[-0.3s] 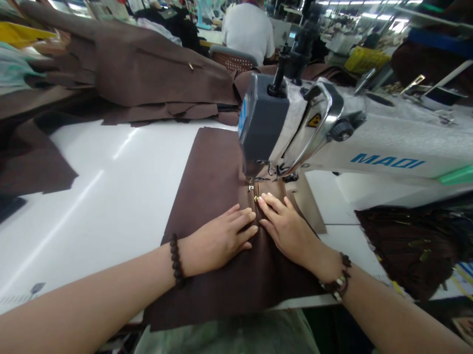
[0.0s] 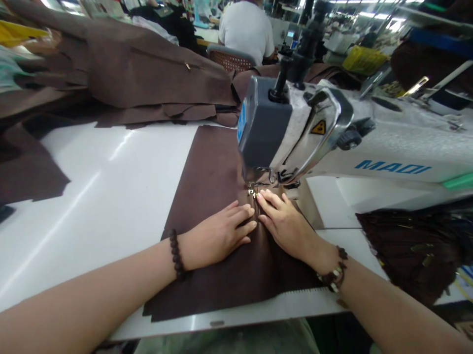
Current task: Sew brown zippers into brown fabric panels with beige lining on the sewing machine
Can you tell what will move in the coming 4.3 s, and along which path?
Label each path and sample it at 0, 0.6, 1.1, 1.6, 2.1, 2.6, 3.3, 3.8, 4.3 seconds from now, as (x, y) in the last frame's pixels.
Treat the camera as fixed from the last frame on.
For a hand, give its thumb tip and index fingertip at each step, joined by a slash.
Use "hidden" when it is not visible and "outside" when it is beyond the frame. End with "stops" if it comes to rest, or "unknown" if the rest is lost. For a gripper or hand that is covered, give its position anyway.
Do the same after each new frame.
brown fabric panel with zipper and beige lining: (235, 199) (233, 187) (234, 189) (233, 190) (232, 189) stops
left hand: (250, 237)/(257, 227) (250, 223)/(255, 215) (253, 231)/(259, 214) (257, 236)/(261, 216) (254, 235)/(256, 220) (255, 235)/(260, 215) (258, 240)/(261, 216) (255, 240)/(260, 215) (255, 231)/(260, 209)
right hand: (262, 214)/(255, 196) (265, 202)/(257, 194) (272, 203)/(257, 200) (275, 206)/(258, 201) (271, 202)/(257, 201) (267, 210)/(255, 204) (267, 209)/(257, 200) (266, 207)/(256, 199) (264, 202)/(256, 193)

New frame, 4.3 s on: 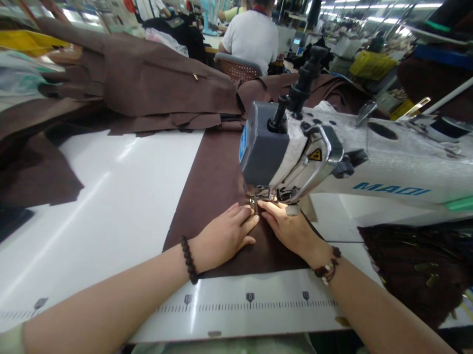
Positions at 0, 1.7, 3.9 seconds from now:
brown fabric panel with zipper and beige lining: (234, 195) (233, 189) (287, 213)
left hand: (255, 241)/(261, 219) (256, 227)/(258, 209) (252, 215)/(250, 215)
right hand: (265, 212)/(257, 203) (264, 205)/(260, 205) (306, 282)/(286, 265)

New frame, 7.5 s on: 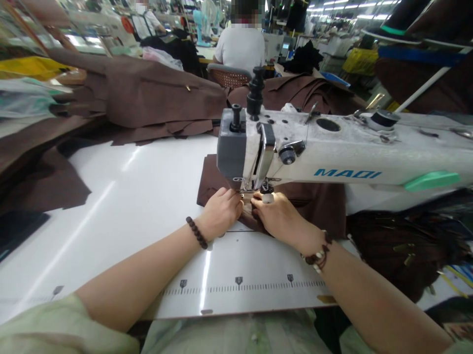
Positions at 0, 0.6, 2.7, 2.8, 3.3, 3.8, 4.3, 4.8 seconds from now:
brown fabric panel with zipper and beige lining: (277, 200) (272, 210) (262, 212) stops
left hand: (245, 204)/(238, 210) (241, 218)/(236, 212) (245, 224)/(241, 204) (245, 223)/(241, 204) (245, 221)/(240, 202) (244, 222)/(240, 205) (245, 220)/(239, 204) (244, 214)/(239, 202)
right hand: (257, 209)/(252, 210) (247, 218)/(245, 205) (268, 227)/(258, 218) (257, 222)/(252, 207) (251, 218)/(248, 201) (252, 216)/(246, 200) (251, 215)/(246, 198) (250, 211)/(246, 196)

